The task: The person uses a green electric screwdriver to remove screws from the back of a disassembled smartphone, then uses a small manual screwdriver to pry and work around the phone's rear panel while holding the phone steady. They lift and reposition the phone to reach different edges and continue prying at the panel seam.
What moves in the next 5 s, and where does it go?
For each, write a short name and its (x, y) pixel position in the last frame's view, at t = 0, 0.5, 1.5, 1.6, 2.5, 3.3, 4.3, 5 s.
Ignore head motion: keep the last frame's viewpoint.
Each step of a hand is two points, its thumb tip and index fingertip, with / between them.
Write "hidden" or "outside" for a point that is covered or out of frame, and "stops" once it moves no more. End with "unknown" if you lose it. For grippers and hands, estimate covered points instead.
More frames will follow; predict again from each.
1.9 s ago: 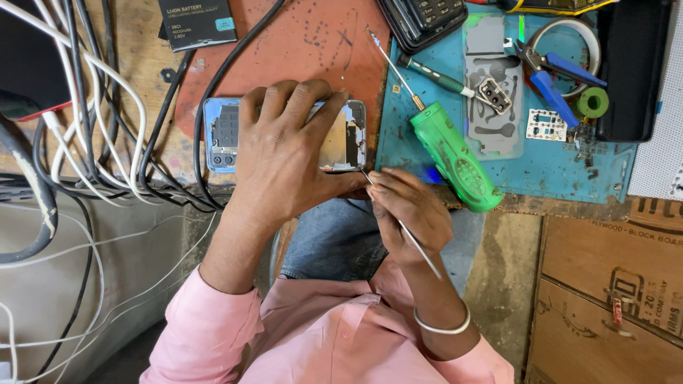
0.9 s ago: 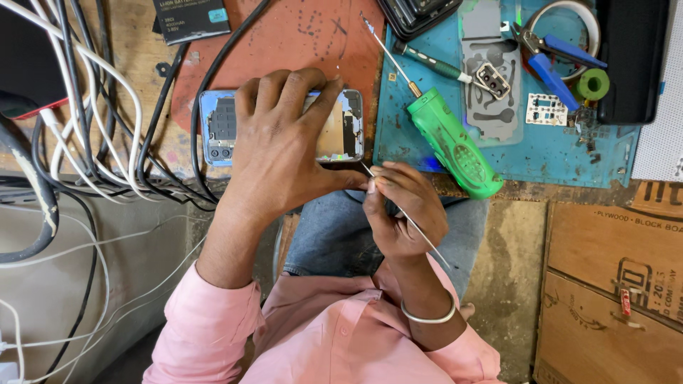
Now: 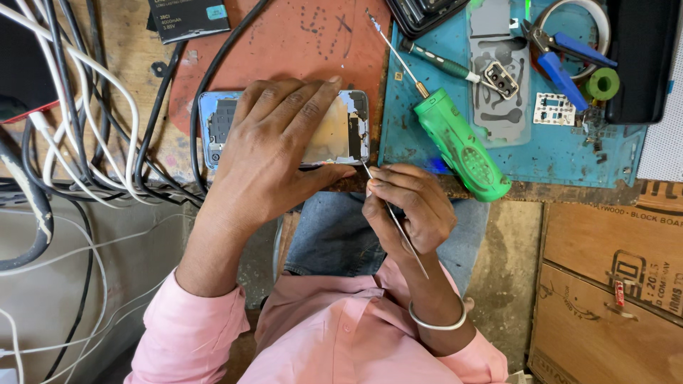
metal tweezers: (397, 222) (404, 219) (398, 221) (397, 223) (400, 224) (401, 220) (412, 219) (538, 133)
left hand: (345, 172)/(334, 77) (344, 172)/(330, 75) (345, 174)/(334, 77) (345, 175)/(334, 76) (347, 177)/(337, 80) (345, 174)/(334, 82) (344, 169)/(359, 131) (351, 163)/(349, 146)
right hand: (368, 185)/(379, 184) (376, 185)/(385, 180) (374, 184)/(381, 181) (376, 183)/(383, 181) (370, 192)/(381, 187) (368, 187)/(380, 183) (381, 189)/(391, 181) (534, 135)/(565, 121)

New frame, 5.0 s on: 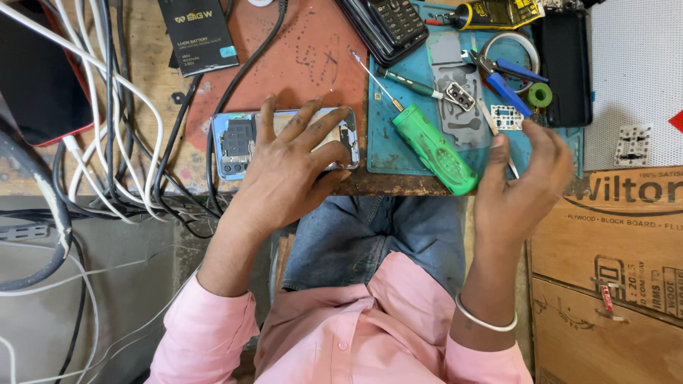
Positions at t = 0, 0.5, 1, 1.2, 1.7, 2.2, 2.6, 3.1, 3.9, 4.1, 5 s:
blue opened smartphone: (285, 143) (290, 144) (283, 145) (283, 144) (296, 145) (281, 174) (275, 179) (279, 178) (279, 177) (277, 178) (269, 185)
green electric screwdriver: (428, 142) (424, 139) (445, 152) (435, 212) (402, 230) (400, 180) (396, 168) stops
left hand: (342, 175)/(339, 159) (344, 177)/(343, 166) (340, 179)/(330, 111) (339, 177)/(325, 98) (335, 159)/(296, 82) (260, 133)/(274, 93) (223, 109)/(294, 102) (225, 114)/(295, 98) (226, 111)/(295, 97) (227, 110)/(297, 99) (236, 109)/(303, 111)
right hand: (496, 141)/(519, 127) (407, 152)/(443, 126) (424, 164)/(453, 148) (434, 221)/(439, 196) (398, 242)/(393, 208) (380, 205)/(394, 162) (376, 192)/(391, 154) (376, 195)/(392, 155) (375, 191)/(395, 154) (376, 192)/(395, 155) (379, 196)/(395, 159)

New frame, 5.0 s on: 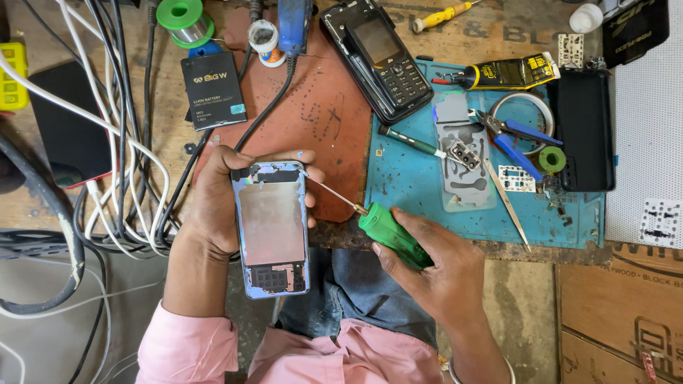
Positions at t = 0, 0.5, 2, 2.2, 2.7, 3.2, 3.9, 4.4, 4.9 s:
blue opened smartphone: (271, 228) (274, 227) (281, 204) (279, 205) (278, 206) (273, 214) (271, 217) (275, 227) (278, 212)
left hand: (245, 156)/(311, 157) (253, 154)/(316, 152) (256, 111)/(323, 137) (257, 113)/(322, 136) (260, 113)/(322, 136) (271, 122)/(327, 154) (271, 126)/(316, 149) (285, 134)/(331, 157) (248, 123)/(317, 141)

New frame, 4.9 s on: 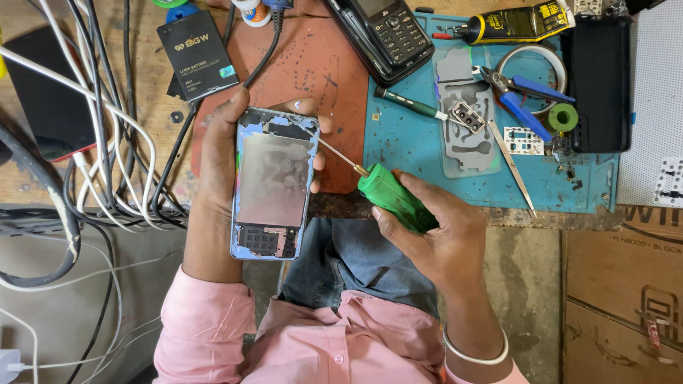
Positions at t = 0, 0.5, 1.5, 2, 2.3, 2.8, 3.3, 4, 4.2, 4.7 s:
blue opened smartphone: (273, 183) (272, 182) (262, 178) (262, 180) (267, 187) (259, 184) (258, 184) (259, 185) (261, 182) (274, 187)
left hand: (237, 89)/(311, 107) (226, 92)/(304, 98) (201, 94)/(283, 93) (202, 95)/(283, 95) (210, 99)/(292, 104) (196, 100)/(277, 97) (197, 103)/(274, 95) (203, 97)/(281, 92) (198, 97)/(285, 98) (225, 98)/(312, 104)

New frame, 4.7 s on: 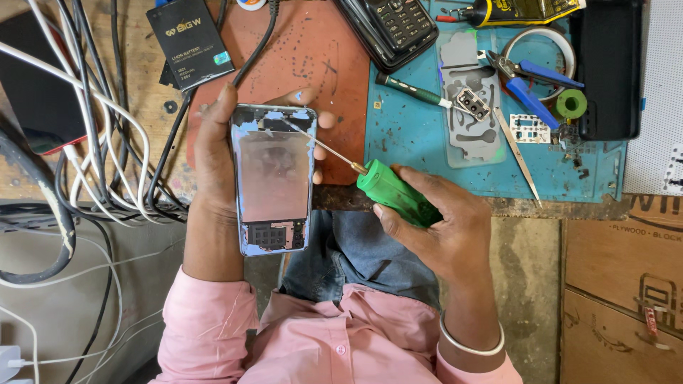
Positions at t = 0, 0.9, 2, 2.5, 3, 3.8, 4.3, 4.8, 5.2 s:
blue opened smartphone: (273, 179) (286, 180) (287, 180) (287, 178) (287, 182) (288, 183) (289, 192) (298, 203) (305, 183)
left hand: (221, 87)/(311, 92) (269, 86)/(340, 111) (266, 88)/(339, 109) (265, 83)/(338, 104) (274, 88)/(341, 108) (278, 88)/(345, 110) (278, 94)/(344, 114) (292, 101)/(357, 120) (270, 86)/(340, 96)

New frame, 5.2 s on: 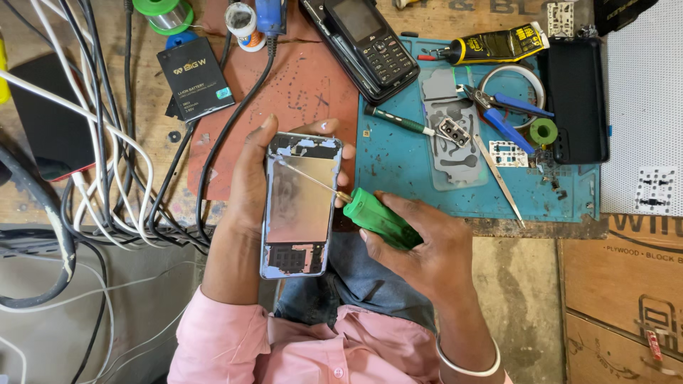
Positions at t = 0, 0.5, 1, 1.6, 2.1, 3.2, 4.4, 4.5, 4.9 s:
blue opened smartphone: (300, 206) (304, 204) (300, 203) (300, 204) (255, 185) (289, 165) stops
green electric screwdriver: (377, 218) (377, 214) (389, 204) (503, 193) (578, 164) (582, 179) stops
small dark green screwdriver: (408, 124) (408, 124) (408, 124) (408, 124) (408, 124) (413, 103) (347, 118) (342, 109) (354, 113)
left hand: (267, 117)/(332, 125) (260, 120)/(327, 120) (238, 127)/(305, 119) (281, 162)/(302, 119) (236, 130)/(253, 120) (354, 196)/(336, 152) (354, 197)/(341, 149) (353, 195)/(337, 147) (346, 140)/(345, 118)
right hand: (367, 233)/(385, 196) (364, 231)/(387, 194) (380, 222)/(397, 186) (477, 202)/(507, 177) (551, 176)/(598, 161) (412, 122)/(448, 82) (333, 130)/(358, 91) (341, 121)/(349, 83) (341, 128)/(373, 85)

